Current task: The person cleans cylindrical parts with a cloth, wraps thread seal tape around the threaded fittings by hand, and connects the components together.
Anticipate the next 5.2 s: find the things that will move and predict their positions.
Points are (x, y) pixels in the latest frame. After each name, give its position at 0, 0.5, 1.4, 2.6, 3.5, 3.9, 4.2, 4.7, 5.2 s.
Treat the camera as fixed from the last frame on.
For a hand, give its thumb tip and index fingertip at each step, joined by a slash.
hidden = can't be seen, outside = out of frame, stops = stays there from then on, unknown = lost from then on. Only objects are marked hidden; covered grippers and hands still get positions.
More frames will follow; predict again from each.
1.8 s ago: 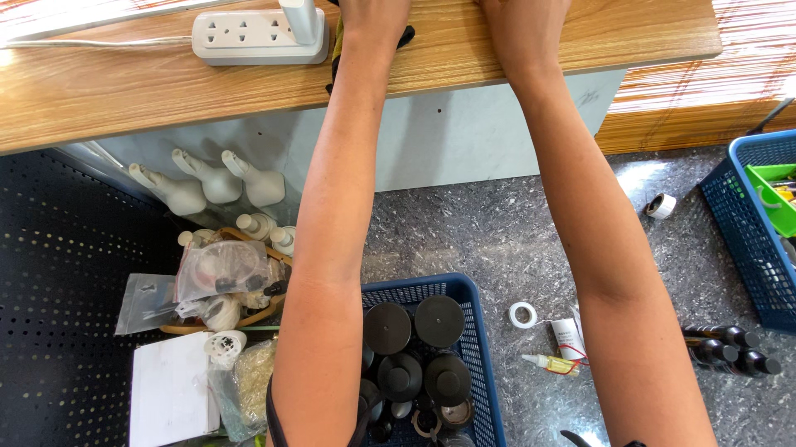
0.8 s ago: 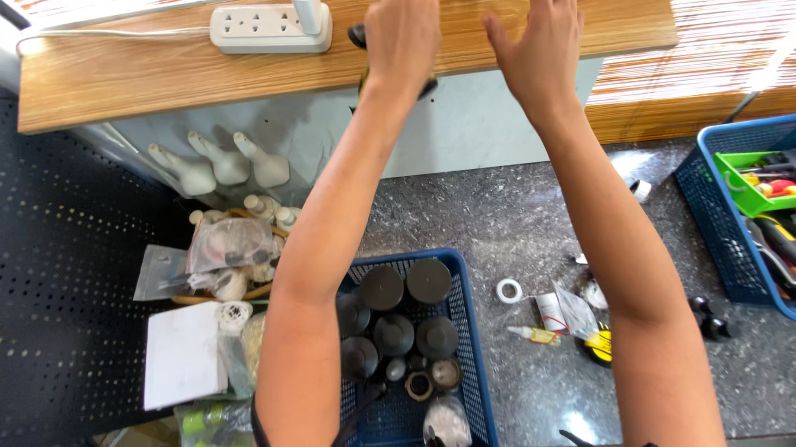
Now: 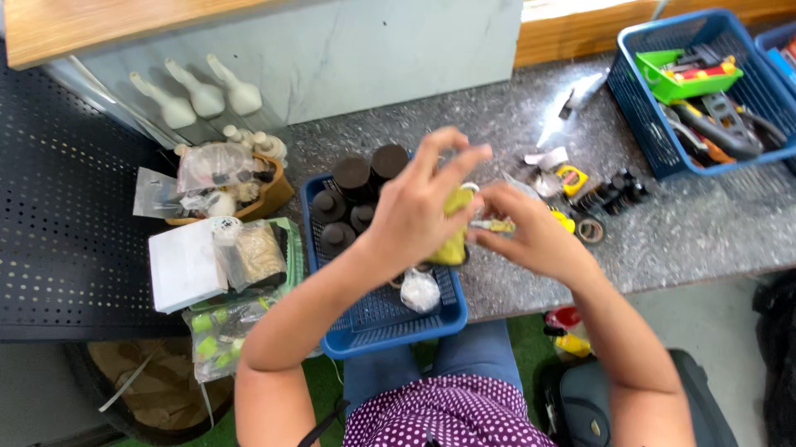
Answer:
yellow cloth with dark edging: (453, 230) (481, 334) (506, 288) (508, 271) (536, 276) (541, 279) (499, 294) (421, 332) (338, 327)
small black bottle: (597, 197) (597, 197) (597, 197) (597, 197) (604, 201) (622, 220) (497, 327) (424, 310) (381, 358)
left hand: (475, 197)/(481, 143) (506, 313)/(507, 282) (511, 300)/(516, 255) (510, 281)/(517, 240) (539, 291)/(547, 251) (544, 286)/(542, 242) (513, 286)/(505, 259) (416, 333)/(410, 319) (345, 336)/(330, 319)
right hand: (473, 237)/(472, 205) (483, 324)/(472, 317) (532, 299)/(534, 283) (546, 237)/(582, 213) (589, 204)/(597, 193) (633, 221)/(636, 212) (512, 282)/(494, 260) (448, 336)/(425, 300) (380, 355)/(380, 333)

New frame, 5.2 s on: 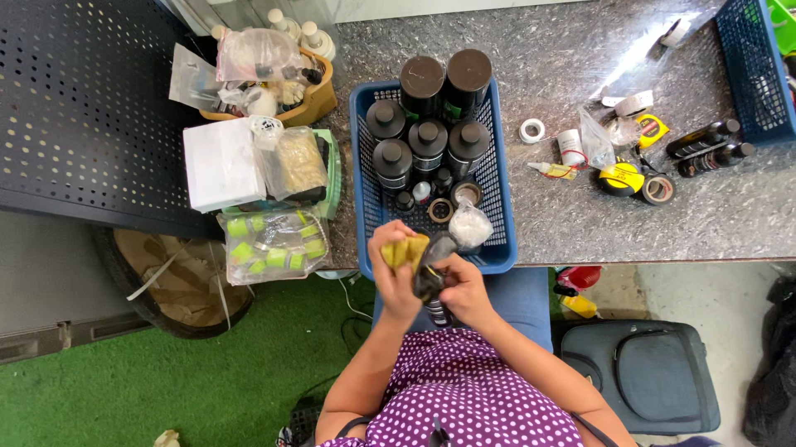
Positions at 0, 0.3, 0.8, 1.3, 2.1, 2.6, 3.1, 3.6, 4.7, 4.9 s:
yellow cloth with dark edging: (407, 253) (351, 249) (382, 272) (396, 274) (398, 271) (510, 255) (699, 215) (684, 184) (530, 284) (510, 296)
small black bottle: (433, 293) (424, 289) (397, 240) (394, 230) (394, 227) (396, 219) stops
small black bottle: (703, 139) (703, 139) (703, 139) (703, 139) (703, 139) (703, 139) (703, 139) (706, 152) (528, 240) (517, 250)
small black bottle: (718, 158) (718, 158) (718, 158) (718, 158) (718, 158) (718, 158) (718, 158) (724, 170) (549, 212) (549, 212)
left hand: (412, 263)/(401, 244) (347, 240)/(344, 232) (391, 252)/(383, 233) (403, 250)/(386, 219) (405, 249)/(381, 216) (512, 243)/(525, 206) (711, 194)/(751, 144) (724, 159)/(741, 131) (542, 254)/(535, 224) (530, 267)/(522, 238)
right hand: (436, 289)/(434, 269) (413, 296)/(409, 274) (396, 250)/(391, 229) (396, 234)/(389, 214) (402, 242)/(393, 218) (519, 228)/(520, 218) (712, 204)/(786, 186) (719, 167)/(759, 150) (554, 236)/(593, 205) (529, 260)/(535, 230)

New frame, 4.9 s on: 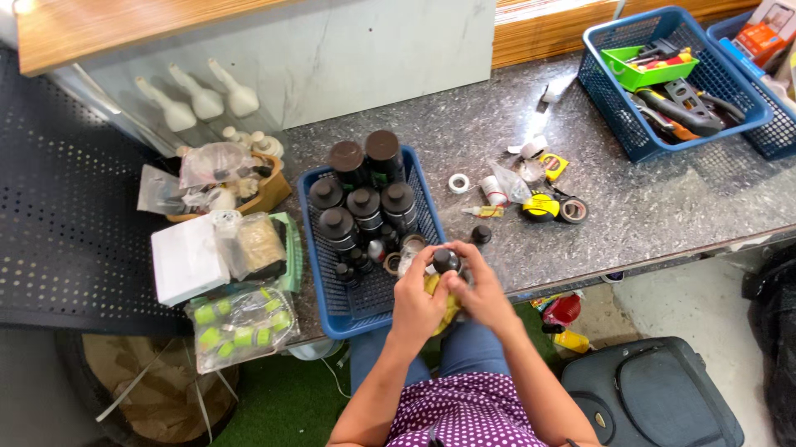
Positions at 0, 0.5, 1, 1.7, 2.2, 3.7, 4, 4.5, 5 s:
yellow cloth with dark edging: (439, 302) (361, 304) (358, 275) (296, 288) (318, 280) (461, 278) (430, 279) (394, 265) (444, 287)
small black bottle: (445, 263) (385, 334) (392, 319) (381, 260) (364, 273) (367, 263) stops
small black bottle: (479, 236) (479, 236) (479, 236) (479, 236) (479, 236) (455, 252) (437, 326) (432, 306) (457, 253)
left hand: (450, 272)/(437, 249) (347, 275)/(344, 268) (379, 281)/(354, 259) (298, 293)/(292, 274) (325, 283)/(317, 265) (476, 285)/(467, 258) (438, 268)/(428, 255) (392, 257)/(390, 249) (444, 292)/(429, 265)
right hand: (456, 270)/(457, 243) (385, 321)/(371, 293) (392, 287)/(393, 277) (383, 267)/(380, 239) (365, 286)/(363, 258) (473, 248)/(453, 238) (436, 270)/(423, 272) (440, 300)/(426, 276) (480, 238)/(452, 238)

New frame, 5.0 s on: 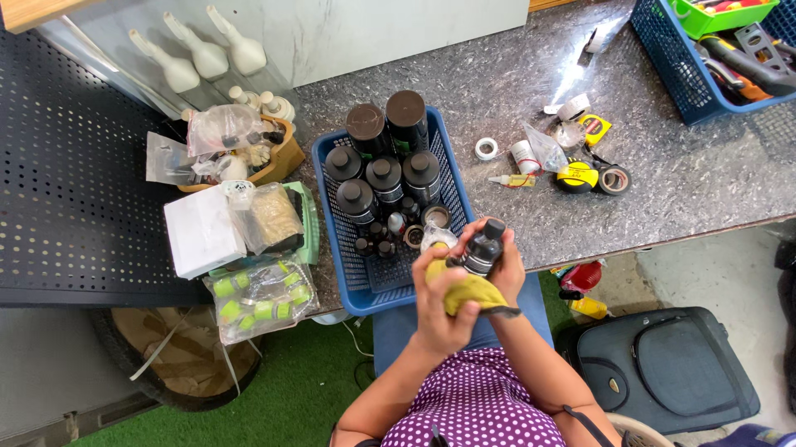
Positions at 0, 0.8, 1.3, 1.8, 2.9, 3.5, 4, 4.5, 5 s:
yellow cloth with dark edging: (470, 292) (342, 263) (315, 269) (337, 265) (556, 245) (573, 229) (571, 229) (564, 227) (546, 239)
small black bottle: (483, 250) (409, 270) (373, 279) (381, 273) (368, 269) stops
round yellow and black tape measure: (576, 178) (576, 178) (576, 178) (576, 178) (576, 178) (576, 178) (571, 181) (595, 200) (550, 234)
left hand: (470, 298)/(454, 266) (332, 263)/(328, 246) (313, 267)/(306, 256) (336, 261)/(328, 250) (558, 244)/(556, 226) (577, 230)/(574, 213) (574, 230)/(572, 213) (568, 228)/(564, 211) (554, 231)/(548, 218)
right hand: (509, 233)/(477, 232) (392, 291)/(392, 256) (366, 297)/(358, 272) (384, 279)/(377, 258) (544, 243)/(549, 221) (549, 202)/(575, 172) (557, 191)/(576, 179) (590, 201)/(616, 195) (575, 233)/(554, 212)

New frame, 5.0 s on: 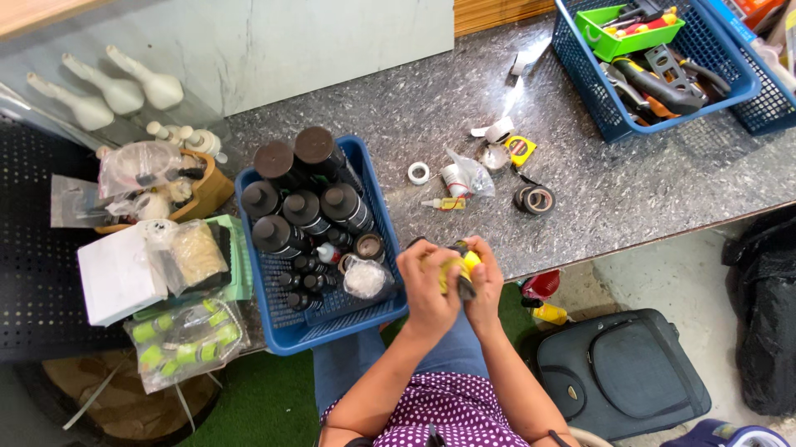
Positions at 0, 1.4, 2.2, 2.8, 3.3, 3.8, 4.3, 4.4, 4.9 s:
yellow cloth with dark edging: (450, 273) (358, 312) (319, 319) (325, 337) (240, 316) (240, 319) (251, 312) (251, 312) (267, 304)
round yellow and black tape measure: (466, 263) (392, 326) (365, 304) (362, 301) (359, 298) (318, 309) (315, 318) (314, 319) (319, 312)
left hand: (457, 265)/(451, 253) (352, 318)/(371, 288) (330, 304)/(312, 302) (335, 336)/(335, 312) (246, 308)/(235, 299) (243, 305)/(238, 302) (256, 300)/(249, 294) (258, 298)/(252, 293) (273, 291)/(269, 284)
right hand: (486, 263)/(471, 240) (403, 300)/(391, 292) (349, 321)/(360, 288) (363, 310)/(369, 271) (357, 285)/(359, 258) (312, 318)/(316, 290) (323, 328)/(310, 308) (321, 328)/(309, 306) (315, 323)/(312, 311)

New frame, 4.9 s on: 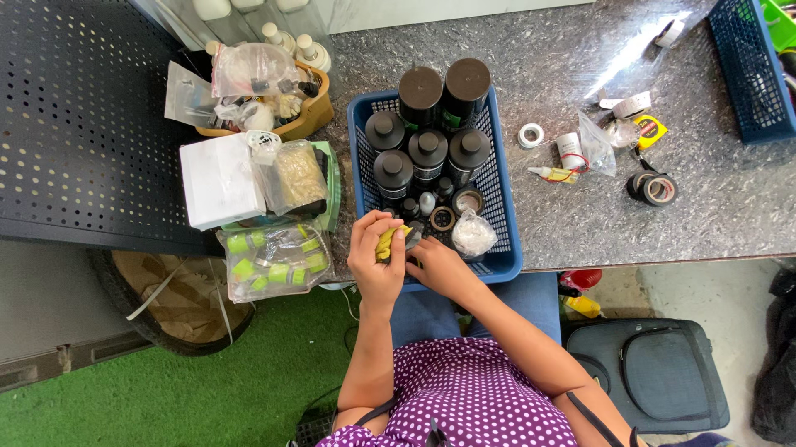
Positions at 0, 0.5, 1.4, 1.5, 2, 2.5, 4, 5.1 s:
yellow cloth with dark edging: (391, 241) (406, 244) (393, 258) (394, 258) (392, 253) (402, 272) (410, 275) (455, 265)
left hand: (397, 228)/(396, 221) (414, 232)/(413, 223) (401, 253)/(386, 231) (398, 250)/(386, 231) (389, 248)/(396, 230) (406, 257)/(400, 248) (412, 265)/(401, 250) (464, 263)/(473, 240)
right hand: (407, 270)/(405, 258) (406, 270)/(408, 259) (412, 272)/(411, 248) (414, 272)/(412, 247) (415, 265)/(417, 247) (414, 260)/(427, 240) (417, 266)/(420, 263) (459, 283)/(452, 264)

